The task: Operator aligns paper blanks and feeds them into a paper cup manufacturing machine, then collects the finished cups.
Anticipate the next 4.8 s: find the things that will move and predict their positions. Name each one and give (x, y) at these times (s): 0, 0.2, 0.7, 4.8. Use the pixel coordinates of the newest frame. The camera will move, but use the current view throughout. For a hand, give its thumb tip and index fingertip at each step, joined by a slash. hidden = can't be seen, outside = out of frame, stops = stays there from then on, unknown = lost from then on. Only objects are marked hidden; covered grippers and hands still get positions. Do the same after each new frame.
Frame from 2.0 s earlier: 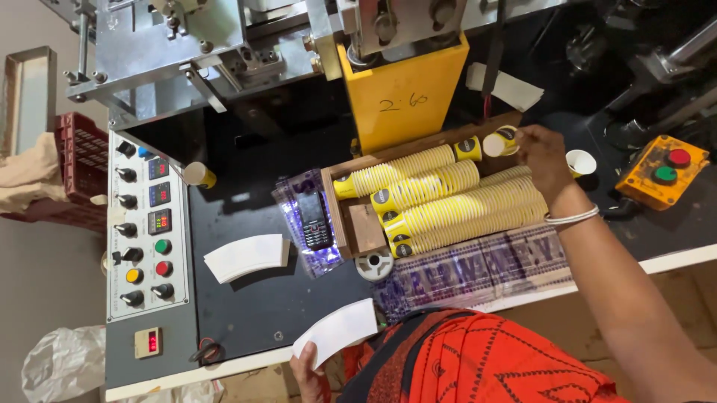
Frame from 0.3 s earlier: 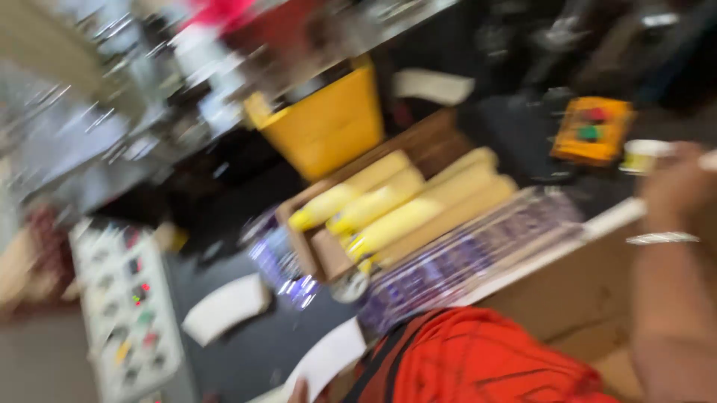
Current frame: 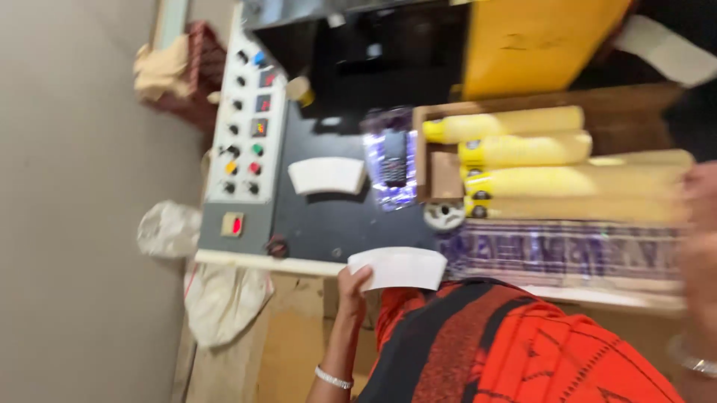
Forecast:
stack of white paper blanks: (398, 269) (400, 258) (360, 249) hidden
left hand: (365, 269)/(371, 257) (367, 268)/(372, 247) (346, 270)/(336, 238) unknown

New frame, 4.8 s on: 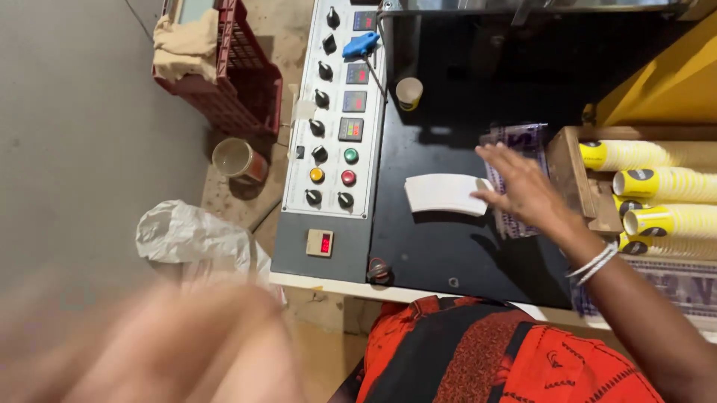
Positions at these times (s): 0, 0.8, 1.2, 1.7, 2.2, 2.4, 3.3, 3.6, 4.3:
stack of white paper blanks: (447, 194) (446, 201) (456, 203) (472, 207) stops
thin bunch of white paper blanks: hidden hidden (445, 205) (463, 233) (461, 292) (459, 295) (453, 243) stops
thin bunch of white paper blanks: hidden hidden hidden hidden hidden hidden hidden (460, 204) (485, 302)
right hand: (474, 198)/(481, 150) (465, 224)/(468, 184) (456, 221)/(466, 184) (473, 255)/(486, 217) (485, 318)/(490, 278) (483, 322)/(488, 282) (468, 260)/(480, 217) (465, 226)/(475, 192) (489, 312)/(493, 280)

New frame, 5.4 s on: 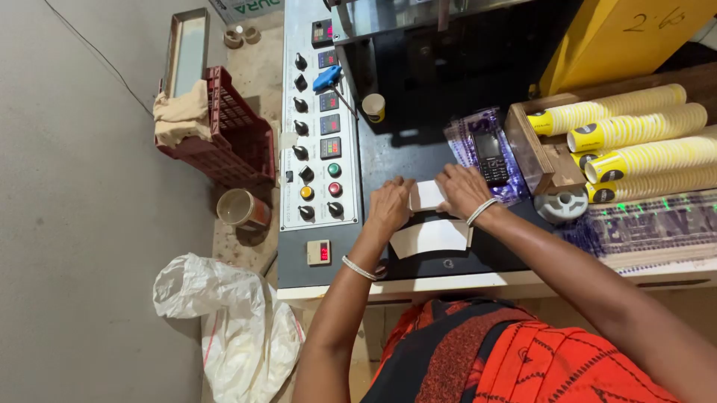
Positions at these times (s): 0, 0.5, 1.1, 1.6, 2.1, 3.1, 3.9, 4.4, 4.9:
thin bunch of white paper blanks: (427, 195) (470, 280) (466, 279) (435, 236) (437, 233) (437, 233) hidden hidden hidden
thin bunch of white paper blanks: hidden hidden hidden hidden (434, 196) (469, 273) (444, 231) stops
thin bunch of white paper blanks: hidden hidden hidden hidden hidden hidden (432, 194) (484, 258) (467, 204)
left hand: (408, 211)/(411, 182) (448, 298)/(450, 263) (446, 281)/(446, 276) (421, 255)/(419, 223) (411, 205)/(420, 180) (438, 267)/(444, 267) (408, 213)/(415, 184) (449, 284)/(452, 242) (428, 230)/(435, 198)
right hand: (439, 212)/(440, 180) (485, 293)/(481, 257) (483, 278)/(485, 274) (452, 252)/(457, 226) (447, 210)/(446, 179) (483, 270)/(486, 266) (446, 209)/(446, 179) (491, 274)/(487, 230) (474, 228)/(474, 188)

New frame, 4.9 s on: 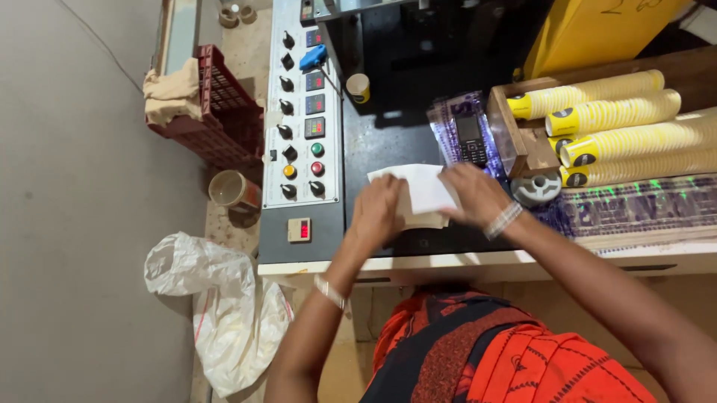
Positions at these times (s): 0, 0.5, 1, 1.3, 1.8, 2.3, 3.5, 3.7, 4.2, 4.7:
stack of white paper blanks: (387, 175) (387, 175) (387, 175) (387, 175) (387, 175) (399, 184) (423, 203) (460, 252) (477, 260) (471, 267)
thin bunch of white paper blanks: (427, 190) (415, 167) (457, 262) (454, 266) (440, 239) (408, 222) stops
left hand: (396, 217)/(402, 186) (387, 188)/(395, 156) (433, 280)/(438, 248) (435, 281)/(431, 252) (411, 245)/(416, 236) (385, 203)/(365, 171) (423, 201)/(431, 185) (448, 253)/(450, 233) (440, 273)/(447, 242) (439, 274)/(444, 251)
right hand: (442, 215)/(442, 176) (429, 188)/(431, 152) (471, 277)/(469, 236) (470, 270)/(465, 248) (457, 244)/(460, 237) (422, 209)/(422, 174) (448, 229)/(452, 182) (474, 271)/(472, 226) (478, 273)/(477, 239) (475, 281)/(477, 245)

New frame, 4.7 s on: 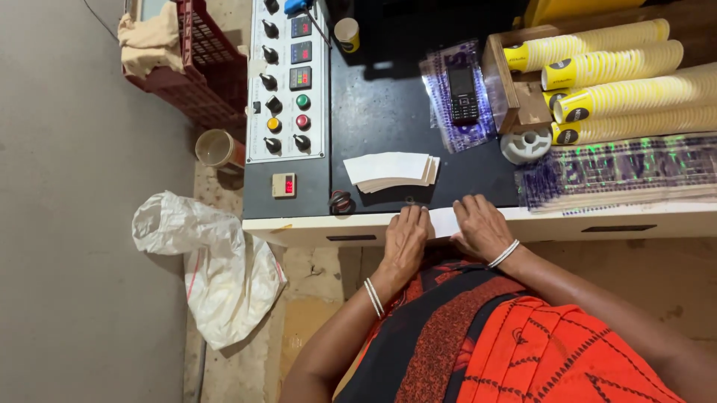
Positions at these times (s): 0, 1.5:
stack of white paper blanks: (444, 222) (391, 185)
left hand: (417, 232)/(423, 208) (384, 218)/(389, 168)
right hand: (453, 238)/(457, 203) (420, 214)/(415, 169)

